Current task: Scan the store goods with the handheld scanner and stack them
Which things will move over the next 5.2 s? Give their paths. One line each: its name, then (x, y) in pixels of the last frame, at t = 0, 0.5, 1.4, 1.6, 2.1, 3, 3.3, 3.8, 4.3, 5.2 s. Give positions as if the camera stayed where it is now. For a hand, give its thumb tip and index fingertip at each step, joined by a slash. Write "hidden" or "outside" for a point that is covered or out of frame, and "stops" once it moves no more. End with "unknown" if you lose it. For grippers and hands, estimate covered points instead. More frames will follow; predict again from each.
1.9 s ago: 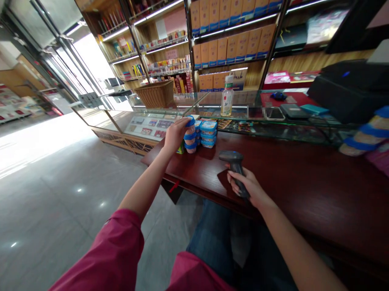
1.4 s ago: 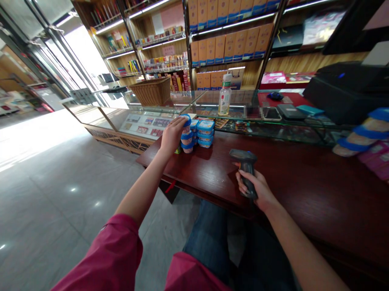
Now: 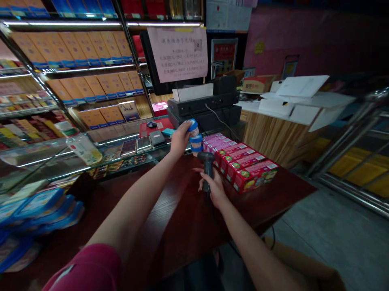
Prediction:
handheld barcode scanner: (208, 167) (151, 201) (135, 219) (131, 225) (136, 220) (169, 199) (215, 185) (214, 184) (202, 188) (138, 222)
blue-lidded snack cup: (192, 128) (127, 194) (107, 207) (79, 232) (52, 246) (50, 243) stops
blue-lidded snack cup: (196, 141) (196, 141) (196, 141) (196, 141) (196, 141) (196, 141) (196, 141) (198, 140) (161, 169) (120, 205)
left hand: (189, 132)/(193, 123) (121, 204)/(120, 191) (99, 220)/(99, 204) (66, 250)/(71, 229) (47, 264)/(58, 240) (102, 228)/(111, 201) (177, 164)/(180, 148) (196, 145)/(200, 137) (153, 176)/(153, 165) (108, 216)/(110, 201)
right hand: (200, 172)/(204, 167) (148, 214)/(148, 203) (130, 233)/(131, 220) (126, 240)/(128, 228) (130, 236)/(130, 224) (161, 210)/(166, 199) (208, 189)/(211, 190) (209, 188)/(213, 189) (196, 194)/(193, 190) (129, 232)/(137, 227)

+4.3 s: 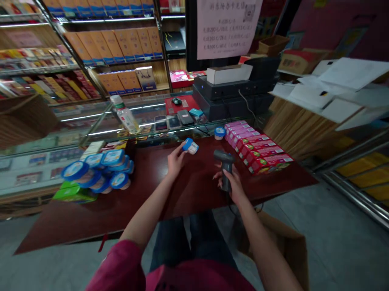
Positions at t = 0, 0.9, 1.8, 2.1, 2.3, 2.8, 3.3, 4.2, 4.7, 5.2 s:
handheld barcode scanner: (226, 167) (180, 180) (153, 195) (190, 175) (211, 164) (237, 155) (237, 155) (169, 185) stops
blue-lidded snack cup: (191, 146) (159, 168) (113, 179) stops
blue-lidded snack cup: (219, 133) (219, 133) (219, 133) (219, 133) (219, 133) (221, 132) (214, 140) (147, 176) (147, 177) (101, 166)
left hand: (185, 151)/(185, 143) (154, 174)/(154, 164) (109, 186)/(113, 174) (112, 185)/(111, 172) (138, 177)/(139, 162) (219, 139)/(223, 130) (212, 144)/(217, 137) (142, 184)/(140, 174) (142, 185)/(140, 174) (99, 179)/(98, 164)
right hand: (222, 170)/(218, 167) (176, 185)/(178, 183) (155, 195)/(151, 195) unknown

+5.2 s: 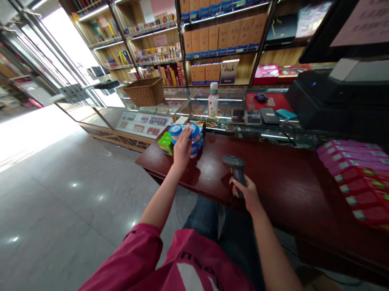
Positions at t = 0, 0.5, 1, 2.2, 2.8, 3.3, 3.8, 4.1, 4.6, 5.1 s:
handheld barcode scanner: (237, 171) (237, 172) (305, 195) (288, 181) (272, 175) (264, 169) (261, 168) (260, 168) (294, 181) outside
red snack box: (374, 217) (374, 217) (374, 217) (248, 153) (244, 152) (231, 148) (224, 140) (222, 131) stops
red snack box: (368, 201) (368, 201) (368, 201) (368, 201) (368, 201) (368, 201) (368, 201) (368, 201) (368, 201) outside
left hand: (191, 140)/(194, 129) (188, 139)/(193, 131) (261, 164)/(275, 153) (238, 157)/(248, 151) (232, 155)/(241, 148) (220, 146)/(229, 141) (220, 143)/(228, 136) (218, 134)/(226, 126) (240, 142)/(252, 131) outside
right hand: (231, 179)/(233, 178) (231, 179)/(233, 177) (291, 201)/(292, 197) (293, 189)/(282, 189) (272, 182)/(266, 181) (268, 173)/(259, 173) (266, 171)/(254, 173) (265, 172)/(254, 172) (296, 186)/(288, 181) outside

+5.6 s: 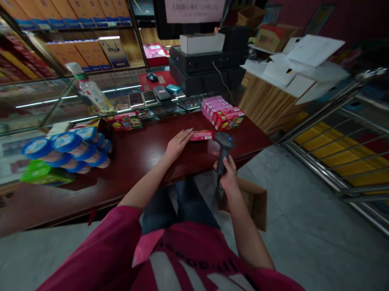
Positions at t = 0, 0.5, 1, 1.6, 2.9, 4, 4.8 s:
handheld barcode scanner: (224, 150) (158, 146) (158, 146) (160, 146) (203, 136) (209, 136) (164, 149)
red snack box: (200, 136) (138, 135) (140, 136) (136, 134) (123, 123) stops
red snack box: (230, 120) (230, 120) (230, 120) (230, 120) (230, 120) (168, 133) (145, 137)
left hand: (187, 141)/(194, 133) (126, 147)/(130, 137) (128, 148)/(133, 137) (129, 140)/(133, 128) (165, 132)/(168, 118) (154, 143)/(160, 131) (131, 149)/(134, 137)
right hand: (223, 157)/(221, 153) (159, 152)/(159, 150) (159, 152)/(159, 151) (162, 150)/(161, 150) (201, 141)/(201, 139) (205, 140)/(205, 137) (163, 156)/(163, 152)

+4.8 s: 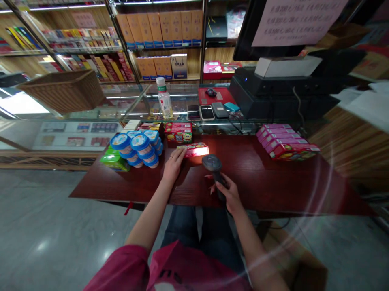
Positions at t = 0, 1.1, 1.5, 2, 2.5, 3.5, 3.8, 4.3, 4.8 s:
handheld barcode scanner: (216, 173) (221, 165) (268, 167) (316, 185) (320, 185) (246, 174) (236, 170) (224, 170) (268, 174)
red snack box: (194, 150) (182, 143) (180, 140) (178, 138) stops
red snack box: (295, 151) (295, 151) (295, 151) (296, 151) (275, 161) (218, 150) (195, 156) (187, 152) (181, 146)
left hand: (180, 159)/(187, 149) (176, 146)/(182, 136) (182, 146)/(186, 135) (279, 158)/(290, 142) (254, 164)/(267, 157) (202, 158)/(211, 149) (178, 159)/(186, 150) (183, 158)/(189, 147) (176, 152)/(182, 141)
right hand: (215, 181)/(213, 174) (223, 167)/(216, 166) (266, 172)/(263, 166) (313, 188)/(308, 183) (314, 188)/(312, 180) (248, 184)/(244, 176) (237, 179)/(231, 172) (225, 177)/(221, 172) unknown

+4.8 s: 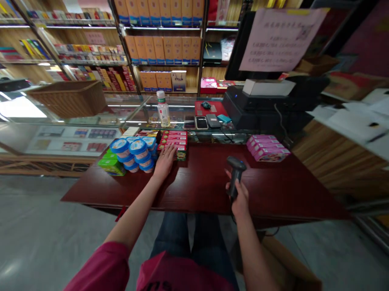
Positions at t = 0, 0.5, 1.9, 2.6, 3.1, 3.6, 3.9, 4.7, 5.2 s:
handheld barcode scanner: (254, 179) (293, 183) (232, 185) (212, 180) (217, 180) (237, 179) (287, 182) (296, 179) (244, 178)
pink snack box: (272, 154) (272, 154) (204, 160) (178, 173) (175, 165) (170, 159) stops
pink snack box: (267, 145) (267, 145) (267, 145) (267, 145) (267, 145) (267, 145) (267, 145) (269, 158) (212, 160)
left hand: (171, 158)/(177, 147) (247, 169)/(257, 157) (193, 168)/(199, 160) (167, 173)/(174, 163) (175, 172)/(180, 161) (172, 167)/(177, 155) (220, 174)/(232, 163) (260, 158)/(270, 154) (202, 167)/(209, 159)

